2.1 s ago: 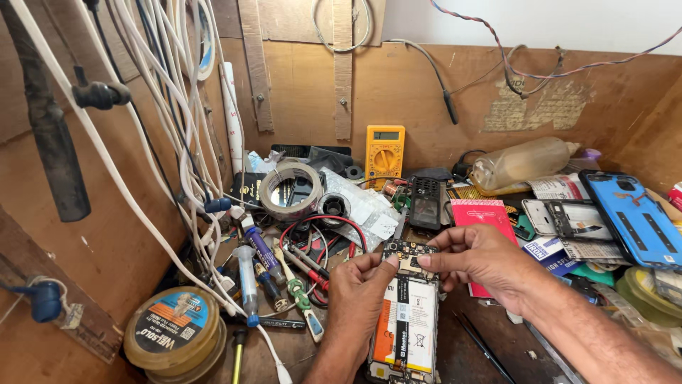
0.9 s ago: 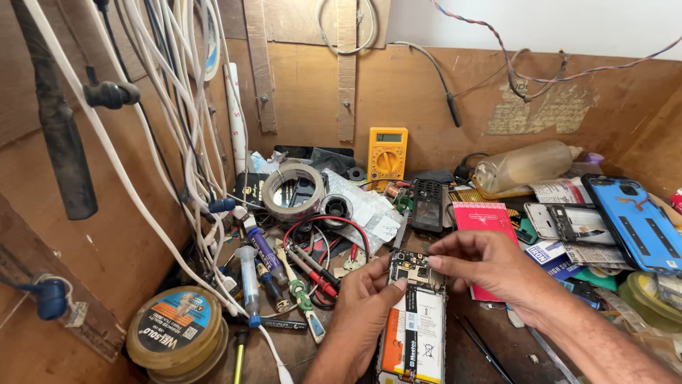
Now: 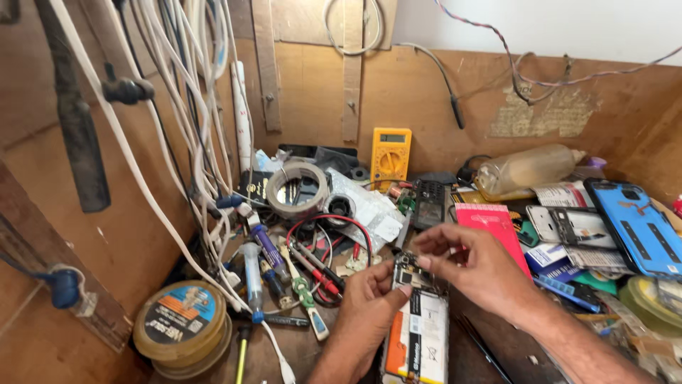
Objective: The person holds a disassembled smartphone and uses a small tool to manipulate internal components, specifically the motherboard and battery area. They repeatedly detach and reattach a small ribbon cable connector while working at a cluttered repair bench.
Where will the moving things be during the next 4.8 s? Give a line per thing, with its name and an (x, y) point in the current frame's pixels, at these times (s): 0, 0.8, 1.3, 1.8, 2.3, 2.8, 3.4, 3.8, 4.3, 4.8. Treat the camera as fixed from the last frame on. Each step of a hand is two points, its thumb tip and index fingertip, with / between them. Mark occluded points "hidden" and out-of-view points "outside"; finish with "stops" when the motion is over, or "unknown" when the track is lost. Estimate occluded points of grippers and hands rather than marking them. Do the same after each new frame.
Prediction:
small phone motherboard: (419, 274) (416, 275) (416, 274) (424, 268) (424, 271) (428, 267) (432, 271) (435, 271) (438, 272) (439, 258)
left hand: (413, 291)/(420, 268) (411, 289)/(412, 283) (410, 287)/(415, 278) (411, 290)/(421, 269) (410, 288)/(420, 269) (412, 289)/(424, 266) (415, 293)/(427, 267) (412, 304)/(429, 268) (426, 310)/(423, 259) (410, 303)/(426, 261)
right hand: (421, 262)/(418, 247) (414, 252)/(410, 252) (417, 248)/(412, 250) (430, 267)/(424, 253) (438, 264)/(433, 258) (443, 262)/(444, 263) (454, 260)/(445, 260) (457, 262)/(451, 260) (462, 263)/(454, 261) (468, 256)/(458, 251)

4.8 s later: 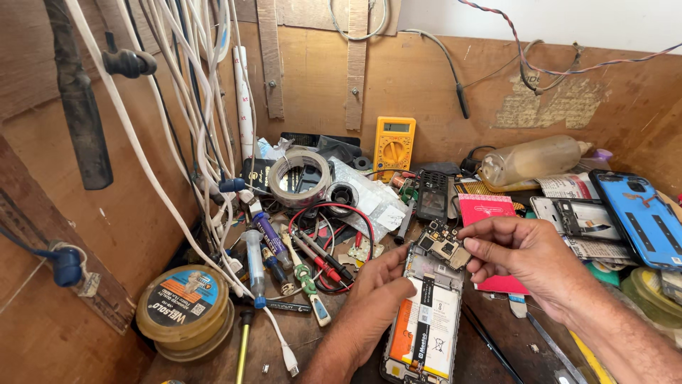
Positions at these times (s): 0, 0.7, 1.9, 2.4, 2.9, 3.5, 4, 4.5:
opened smartphone with white and orange battery: (425, 317) (429, 317) (407, 317) (425, 310) (430, 297) (432, 300) (419, 296) (419, 294)
small phone motherboard: (443, 246) (445, 256) (486, 255) (487, 267) (483, 269) (481, 271) (469, 268) (469, 272)
left hand: (414, 290)/(430, 249) (422, 299)/(429, 254) (408, 280)/(401, 251) (412, 278)/(409, 260) (453, 319)/(420, 291) (437, 305)/(419, 287) (446, 327)/(432, 285) (443, 323)/(434, 289)
right hand: (473, 244)/(462, 240) (474, 255)/(463, 250) (513, 265)/(500, 264) (511, 279)/(502, 272) (510, 280)/(500, 272) (509, 282)/(498, 273) (495, 286)/(489, 272) (490, 288)/(487, 274)

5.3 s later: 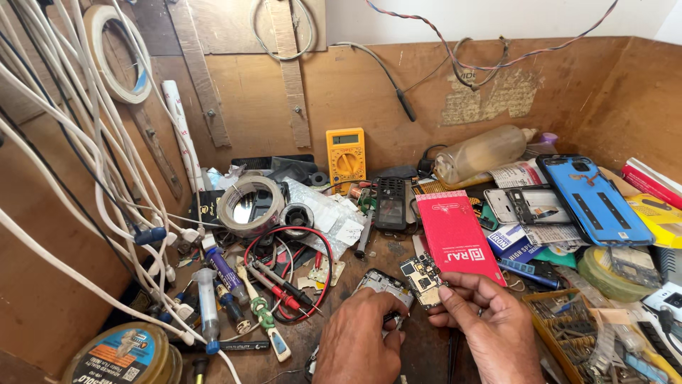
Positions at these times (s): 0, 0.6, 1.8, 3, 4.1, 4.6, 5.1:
opened smartphone with white and orange battery: (370, 314) (361, 323) (355, 321) (350, 326) (359, 325) (363, 332) (365, 318)
small phone motherboard: (424, 281) (420, 279) (390, 280) (384, 289) (384, 288) (384, 287) (380, 279)
left hand: (397, 338)/(401, 318) (390, 359)/(395, 340) (385, 355)/(393, 339) (379, 358)/(383, 341) (382, 358)/(375, 332) (379, 349)/(359, 314) (379, 336)/(358, 303)
right hand: (445, 292)/(441, 279) (442, 289)/(438, 278) (409, 282)/(406, 279) (399, 281)/(401, 283) (396, 286)/(399, 281) (394, 286)/(396, 277) (384, 286)/(370, 269)

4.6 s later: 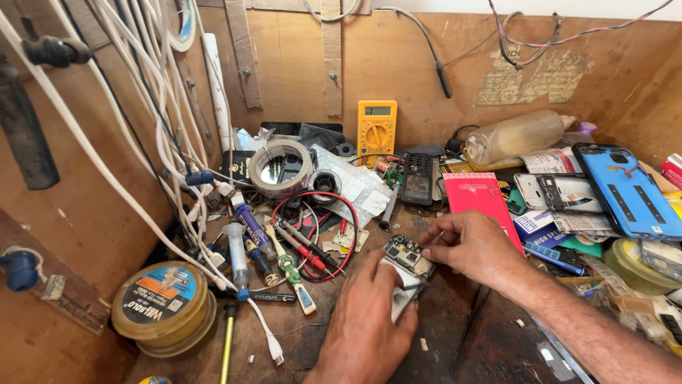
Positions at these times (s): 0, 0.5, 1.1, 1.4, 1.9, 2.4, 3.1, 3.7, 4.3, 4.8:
opened smartphone with white and orange battery: (396, 290) (398, 278) (397, 259) (399, 263) (398, 265) (402, 271) (406, 290) (417, 258) (406, 244) (401, 244)
small phone motherboard: (409, 257) (407, 249) (402, 236) (408, 243) (408, 243) (408, 243) (414, 252) (414, 211) (398, 210) (396, 211)
left hand: (410, 307)/(394, 273) (411, 296)/(392, 264) (409, 285)/(391, 240) (407, 288)/(389, 246) (403, 290)/(382, 232) (419, 294)/(378, 235) (427, 310)/(380, 263) (423, 234)/(419, 226) (402, 228)/(402, 214) (399, 231)/(399, 215)
right hand: (424, 254)/(425, 247) (415, 253)/(402, 236) (413, 242)/(401, 230) (427, 226)/(409, 217) (448, 250)/(439, 234) (453, 262)/(446, 246) (484, 259)/(486, 245) (483, 257)/(484, 245) (439, 242)/(437, 214) (424, 242)/(417, 215)

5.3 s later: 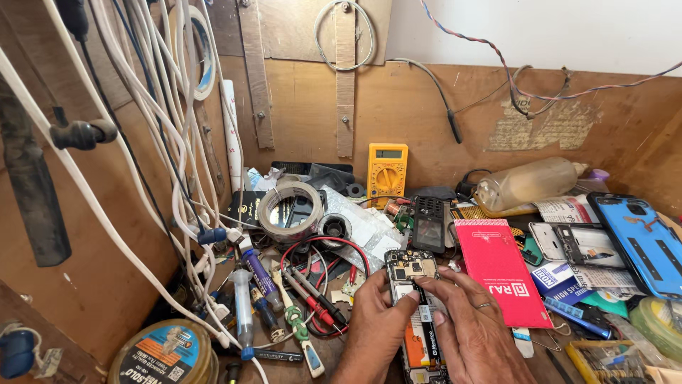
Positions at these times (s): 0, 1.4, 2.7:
right hand: (440, 314)/(428, 280) (447, 318)/(426, 283) (455, 317)/(436, 287)

